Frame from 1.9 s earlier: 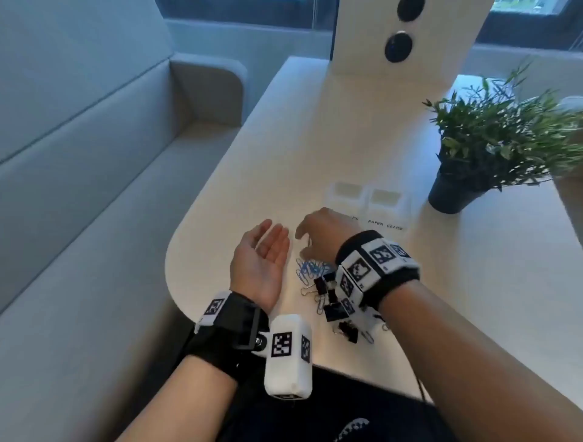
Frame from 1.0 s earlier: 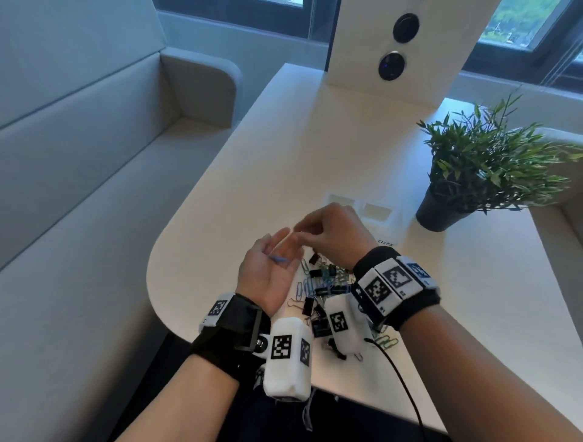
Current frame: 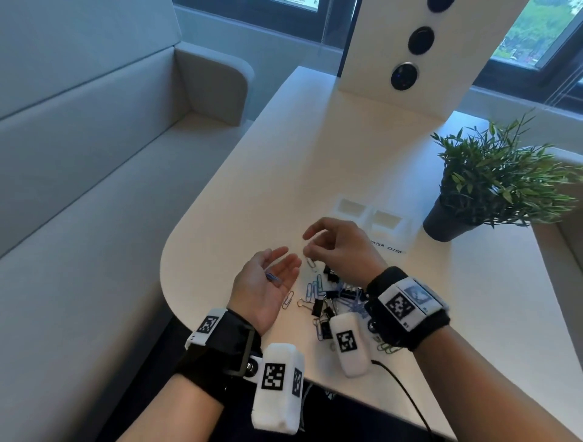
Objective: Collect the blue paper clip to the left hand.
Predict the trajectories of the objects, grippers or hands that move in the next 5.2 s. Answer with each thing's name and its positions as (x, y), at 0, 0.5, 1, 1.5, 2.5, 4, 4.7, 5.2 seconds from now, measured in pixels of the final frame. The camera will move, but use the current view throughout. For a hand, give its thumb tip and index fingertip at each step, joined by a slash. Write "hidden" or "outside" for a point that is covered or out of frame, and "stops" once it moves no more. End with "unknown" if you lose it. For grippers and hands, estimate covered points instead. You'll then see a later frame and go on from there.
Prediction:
bunch of blue and green paper clips: (272, 277) (266, 276) (277, 277) (266, 275) (264, 284) (281, 278) (293, 281) (280, 287)
left hand: (273, 249)/(291, 248) (262, 253)/(282, 253) (282, 253)/(293, 253) (265, 253)/(282, 250) (266, 265)/(282, 258) (274, 255)/(294, 253) (293, 258)/(306, 254) (280, 266)/(295, 263)
right hand: (305, 249)/(304, 241) (321, 280)/(316, 274) (318, 275)/(322, 276) (322, 269)/(314, 266) (310, 281)/(308, 272) (304, 256)/(305, 256) (300, 266)/(302, 258) (357, 316)/(340, 312)

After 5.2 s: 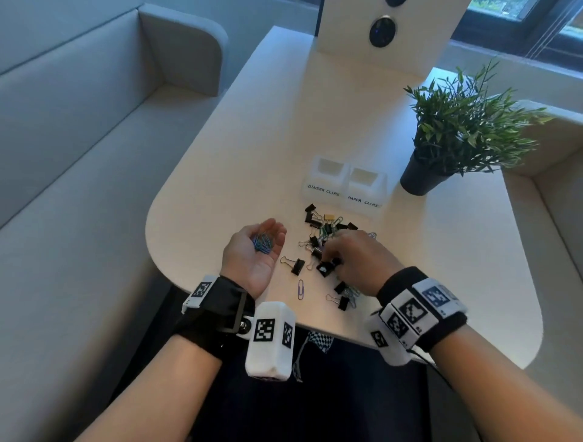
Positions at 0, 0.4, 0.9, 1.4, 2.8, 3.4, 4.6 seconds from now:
bunch of blue and green paper clips: (262, 243) (261, 250) (282, 247) (259, 244) (267, 235) (265, 239) (282, 237)
large black binder clip: (326, 268) (323, 266) (318, 263) (298, 260) stops
left hand: (261, 225)/(275, 220) (260, 230)/(274, 226) (285, 227)/(298, 223) (258, 225)/(272, 220) (265, 214)/(281, 211) (264, 217)/(278, 214) (283, 215)/(295, 214)
right hand: (336, 265)/(321, 263) (301, 270)/(300, 272) (296, 235)/(294, 235) (308, 255)/(304, 241) (313, 230)/(306, 224) (311, 228)/(313, 236) (306, 209)/(307, 215)

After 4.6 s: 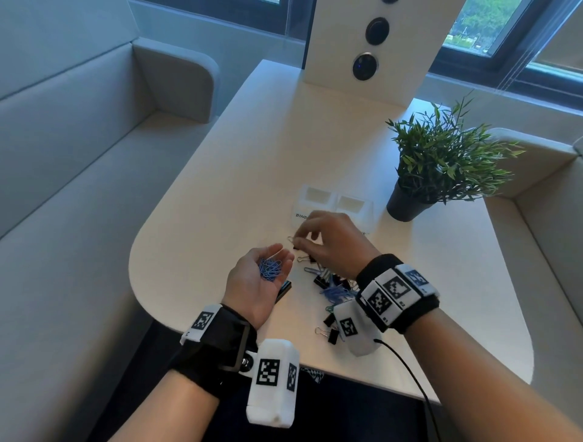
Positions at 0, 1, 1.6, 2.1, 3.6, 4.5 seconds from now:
left hand: (270, 246)/(283, 244) (267, 247)/(281, 243) (272, 249)/(285, 246) (276, 251)/(290, 248) (280, 255)/(294, 253) (282, 254)/(294, 252)
right hand: (293, 240)/(294, 246) (318, 273)/(316, 272) (340, 258)/(334, 258) (331, 286)/(329, 286) (325, 283)/(321, 281) (313, 263)/(311, 257)

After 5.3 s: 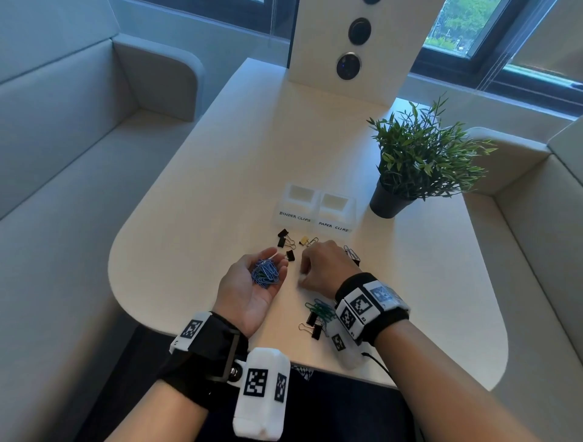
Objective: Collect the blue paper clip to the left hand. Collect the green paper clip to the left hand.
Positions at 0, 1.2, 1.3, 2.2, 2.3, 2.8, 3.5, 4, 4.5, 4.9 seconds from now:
bunch of blue and green paper clips: (264, 272) (266, 272) (260, 266) (273, 278) (277, 281) (274, 279) (276, 287) (268, 282) (278, 282) (282, 284)
black binder clip: (316, 332) (296, 320) (280, 310) hidden hidden hidden (233, 290) stops
left hand: (267, 253)/(279, 249) (263, 253)/(279, 249) (255, 248)/(272, 242) (272, 259)/(288, 256) (276, 260)/(292, 258) (273, 261)/(287, 256) (277, 265)/(290, 264) (271, 261)/(281, 261) (277, 257)/(289, 260) (283, 259)/(296, 261)
right hand: (299, 280)/(301, 277) (295, 318)/(284, 307) (281, 308)/(270, 297) (321, 284)/(316, 278) (323, 275)/(317, 268) (313, 299)/(310, 281) (302, 277)/(303, 272) (302, 293)/(295, 287) (296, 267)/(299, 266) (344, 293)/(335, 287)

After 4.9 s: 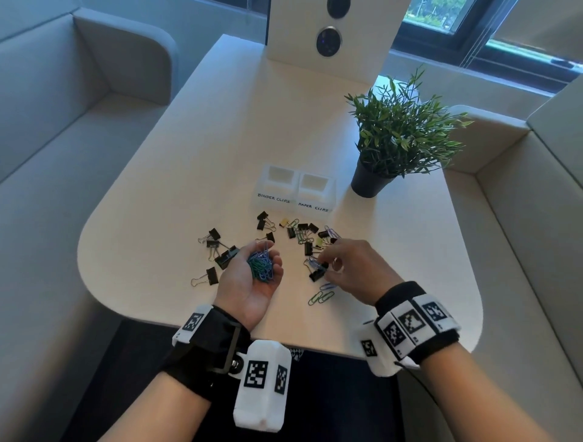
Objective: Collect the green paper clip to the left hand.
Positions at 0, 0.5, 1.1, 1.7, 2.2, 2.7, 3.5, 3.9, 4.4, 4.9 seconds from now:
bunch of blue and green paper clips: (261, 265) (251, 268) (253, 271) (207, 266) (199, 264) (202, 264) (269, 258) (273, 268) (279, 272) (285, 275)
left hand: (261, 241)/(274, 242) (256, 244)/(265, 239) (253, 248)/(267, 246) (211, 241)/(221, 238) (202, 240)/(212, 236) (204, 239)/(214, 235) (272, 238)/(284, 234) (274, 248)/(287, 244) (280, 251)/(295, 248) (284, 252)/(297, 251)
right hand: (323, 272)/(315, 267) (311, 238)/(297, 229) (310, 262)/(310, 263) (243, 239)/(242, 236) (248, 237)/(244, 237) (239, 245)/(242, 238) (314, 251)/(311, 244) (327, 289)/(322, 287) (328, 293)/(325, 286) (305, 261)/(300, 255)

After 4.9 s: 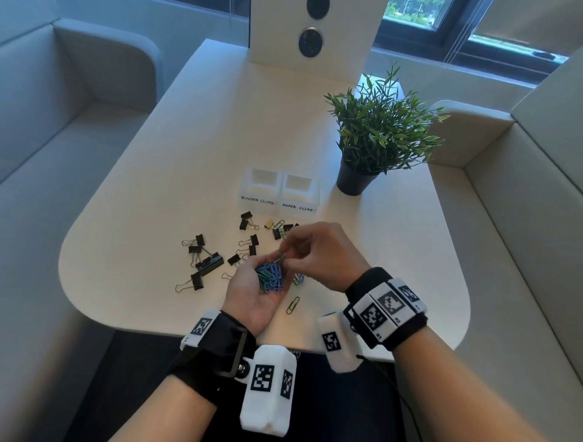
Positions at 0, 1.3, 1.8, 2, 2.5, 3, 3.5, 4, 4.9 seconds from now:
bunch of blue and green paper clips: (270, 277) (267, 273) (256, 272) (258, 273) (261, 268) (261, 267) (259, 268) (256, 264) (257, 262)
green paper clip: (293, 274) (293, 274) (293, 274) (293, 274) (293, 274) (289, 255) (286, 236) hidden hidden
left hand: (268, 254)/(280, 252) (266, 252)/(280, 250) (259, 252)/(270, 247) (263, 255)/(272, 244) (262, 245)/(273, 244) (256, 245)/(274, 242) (254, 247)/(271, 244) (251, 244)/(270, 240) (255, 241)/(271, 237)
right hand: (288, 262)/(282, 256) (281, 257)/(283, 254) (289, 266)/(290, 266) (292, 266)/(291, 266) (294, 248)/(295, 246) (298, 268)/(300, 262) (289, 239)/(287, 232) (292, 308)/(285, 302) (293, 254)/(284, 254)

